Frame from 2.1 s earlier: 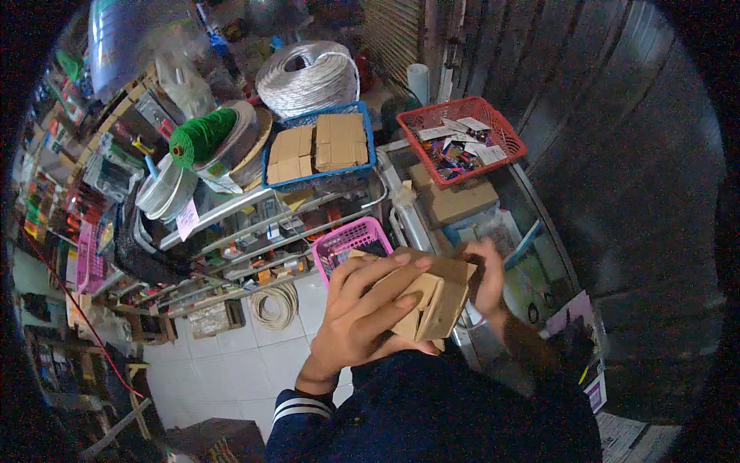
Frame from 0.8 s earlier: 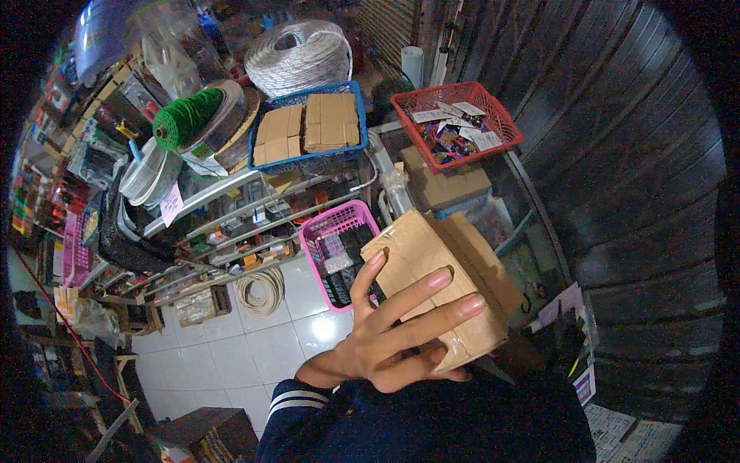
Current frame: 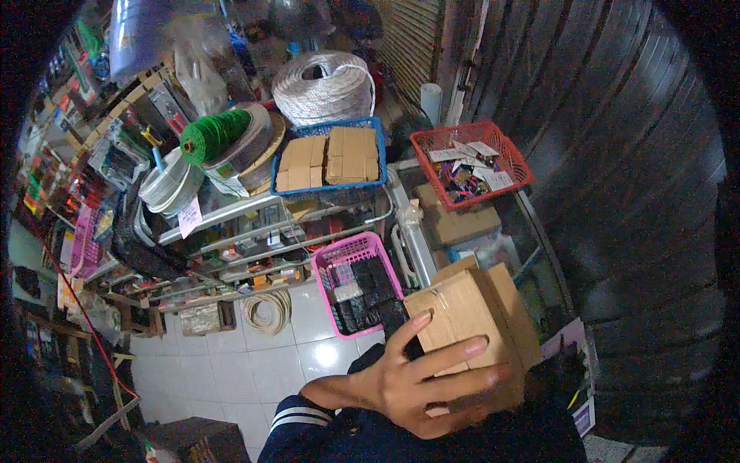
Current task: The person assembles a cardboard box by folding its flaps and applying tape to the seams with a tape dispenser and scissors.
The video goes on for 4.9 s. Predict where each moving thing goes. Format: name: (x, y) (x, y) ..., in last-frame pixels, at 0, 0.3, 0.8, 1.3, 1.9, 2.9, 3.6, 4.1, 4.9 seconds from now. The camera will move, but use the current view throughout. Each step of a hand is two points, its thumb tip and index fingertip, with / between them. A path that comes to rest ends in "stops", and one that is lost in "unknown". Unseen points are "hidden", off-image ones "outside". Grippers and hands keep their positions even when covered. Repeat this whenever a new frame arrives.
small cardboard box: (474, 326) (489, 330) (473, 283) (458, 265) (481, 267) (461, 246) (465, 255) stops
roll of clear tape: (473, 335) (473, 335) (473, 335) (473, 335) (473, 335) (473, 335) (467, 319) (454, 335) (456, 340)
left hand: (467, 400)/(478, 396) (459, 417)/(476, 402) (449, 327)/(455, 267) (458, 271)/(444, 231) (476, 266)/(459, 232) (486, 258)/(463, 223) (458, 318)/(460, 301) (429, 324)/(437, 317) (435, 336)/(442, 326)
right hand: (485, 303)/(455, 294) (485, 297)/(456, 289) (500, 273)/(469, 262) (494, 252)/(474, 249) (504, 255)/(489, 230) (477, 325)/(489, 301) (485, 325)/(492, 291) (460, 352)/(463, 331) (466, 359)/(477, 351)

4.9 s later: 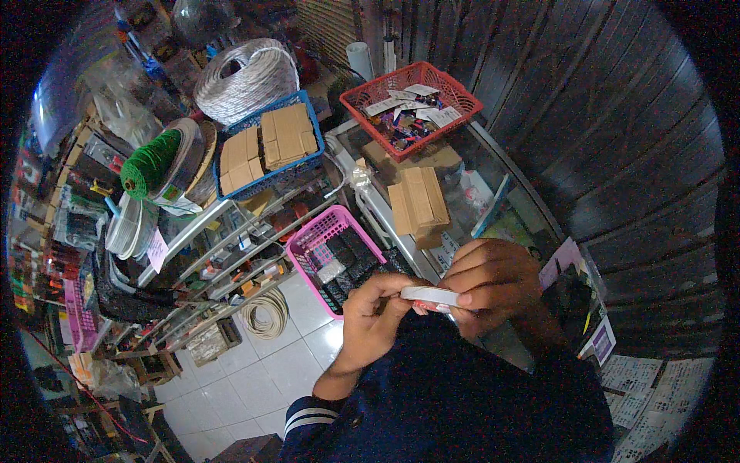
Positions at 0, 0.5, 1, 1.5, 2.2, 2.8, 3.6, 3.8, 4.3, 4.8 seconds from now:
roll of clear tape: (431, 297) (427, 305) (434, 312) (432, 314) (432, 312) (420, 277) (416, 289) (420, 318) (426, 350) (428, 350)
left hand: (409, 297)/(414, 285) (408, 305)/(407, 290) (405, 308)/(412, 294) (403, 312)/(414, 297) (398, 297)/(408, 280) (430, 292)/(406, 241) (434, 283)/(418, 258) (430, 298)/(425, 283) (429, 333)/(427, 324) (436, 330)/(433, 327)
right hand: (447, 316)/(457, 305) (443, 331)/(452, 312) (442, 328)/(452, 319) (443, 330)/(461, 318) (455, 312)/(450, 302) (421, 262)/(421, 256) (423, 243)/(428, 243) (426, 280)/(430, 277) (435, 343)/(424, 319) (530, 262)/(538, 237)

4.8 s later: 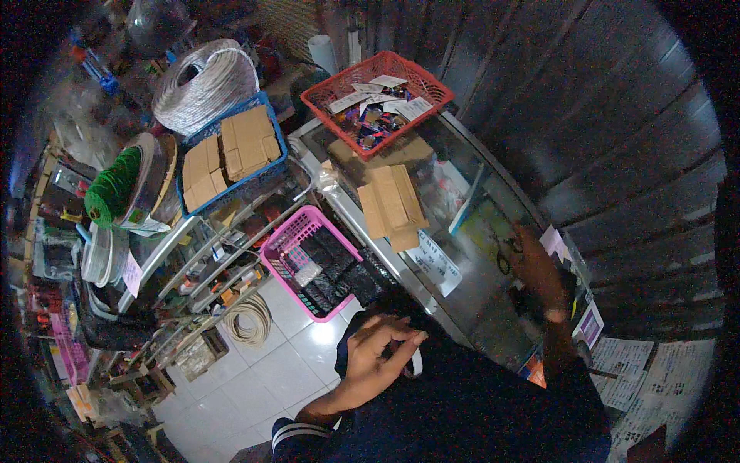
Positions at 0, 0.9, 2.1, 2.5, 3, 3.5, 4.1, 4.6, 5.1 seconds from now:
roll of clear tape: (413, 357) (401, 344) (406, 350) (403, 350) (403, 347) (407, 348) (405, 349) (408, 346) (440, 299)
black-handled scissors: (502, 247) (473, 248) (422, 327) (418, 325) (454, 293) (420, 323) (421, 322) (437, 306) (487, 240)
left hand: (419, 338)/(415, 335) (420, 351)/(405, 308) (425, 361)/(416, 314) (421, 357)/(411, 316) (423, 352)/(410, 313) (427, 355)/(415, 315) (426, 355)/(413, 314) (429, 350)/(402, 296) (454, 308)/(444, 252)
right hand: (509, 254)/(516, 227) (490, 269)/(478, 243) (461, 349)/(429, 312) (459, 348)/(424, 306) (480, 326)/(459, 281) (454, 353)/(431, 312) (455, 349)/(430, 304) (473, 334)/(448, 282) (493, 256)/(489, 232)

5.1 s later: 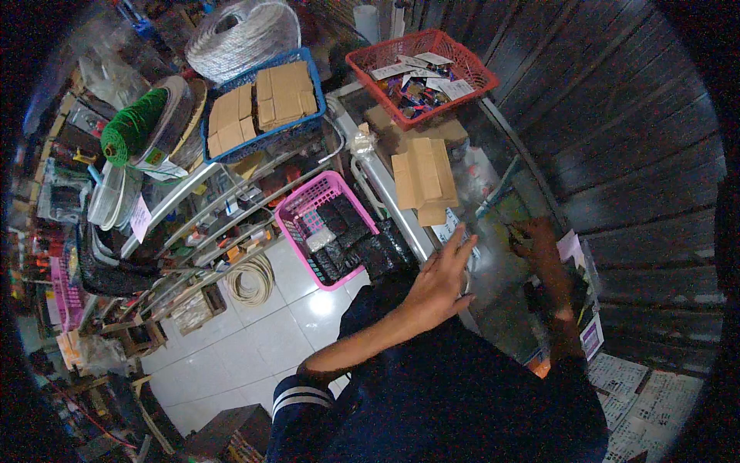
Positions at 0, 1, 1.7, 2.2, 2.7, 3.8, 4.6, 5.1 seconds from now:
roll of clear tape: (462, 281) (461, 264) stops
left hand: (471, 294)/(473, 235) (390, 234)/(450, 223) (449, 248)/(447, 207) (424, 214)/(433, 193) (422, 213)/(432, 189) (425, 212)/(436, 194) (422, 213)/(435, 201) (422, 213)/(433, 200)
right hand: (514, 250)/(514, 225) (471, 232)/(473, 201) (458, 233)/(466, 216) (460, 238)/(466, 225) (458, 253)/(470, 244) (453, 250)/(467, 244) (458, 246)/(468, 240) (456, 232)/(450, 233)

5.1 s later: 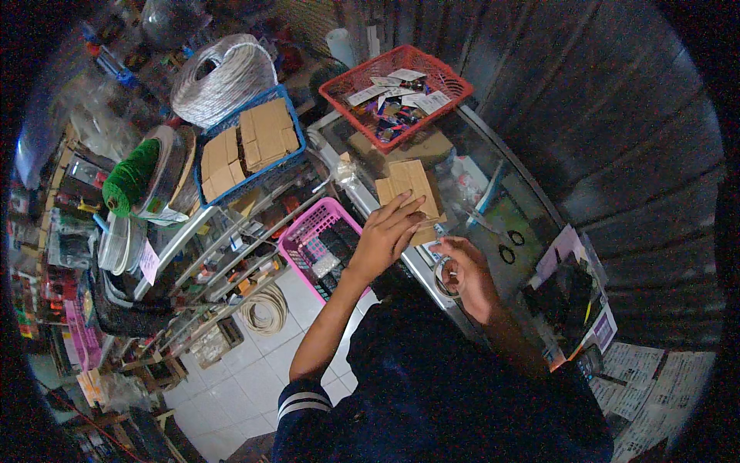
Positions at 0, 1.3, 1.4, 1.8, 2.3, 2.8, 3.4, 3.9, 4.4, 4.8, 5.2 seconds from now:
left hand: (413, 231)/(421, 217) (417, 232)/(417, 197) (416, 233)/(417, 197) (413, 235)/(421, 205) (413, 236)/(422, 220) (424, 229)/(420, 224) (423, 225)/(411, 198) (425, 227)/(412, 202) (427, 229)/(418, 203) stops
right hand: (447, 246)/(442, 247) (428, 225)/(423, 230) (429, 226)/(423, 228) (431, 226)/(422, 228) (434, 225)/(422, 227) (436, 231)/(427, 231) (440, 242)/(426, 216) (444, 230)/(435, 206) (427, 215)/(438, 161) (430, 217)/(434, 161) (428, 217)/(428, 159)

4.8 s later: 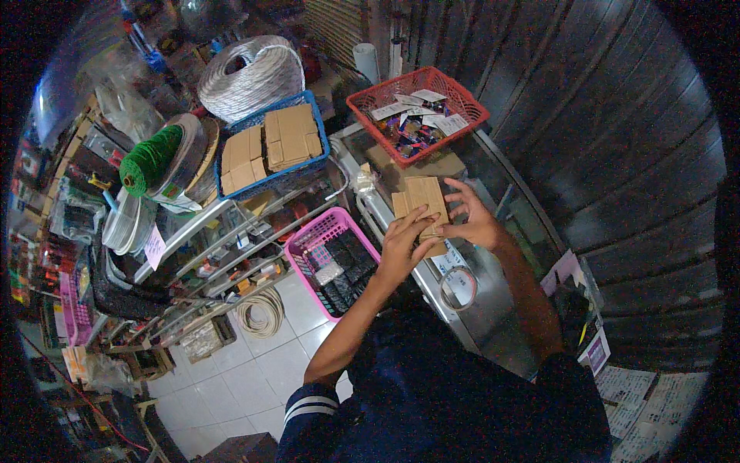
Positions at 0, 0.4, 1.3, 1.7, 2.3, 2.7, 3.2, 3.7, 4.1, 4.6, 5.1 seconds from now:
small cardboard box: (422, 211) (421, 211) (421, 210) (422, 209) (442, 221) (412, 219) stops
left hand: (435, 244)/(432, 219) (435, 242)/(430, 220) (432, 240)/(428, 220) (436, 239)/(433, 231) (394, 213)/(402, 212) (426, 249)/(424, 241) (424, 247)/(411, 220) (427, 248)/(413, 218) stops
right hand: (440, 232)/(447, 180) (438, 232)/(443, 178) (440, 227)/(442, 173) (467, 209)/(463, 188) (474, 227)/(476, 218) (471, 225)/(473, 219) (440, 262)/(431, 242) (444, 253)/(435, 234) stops

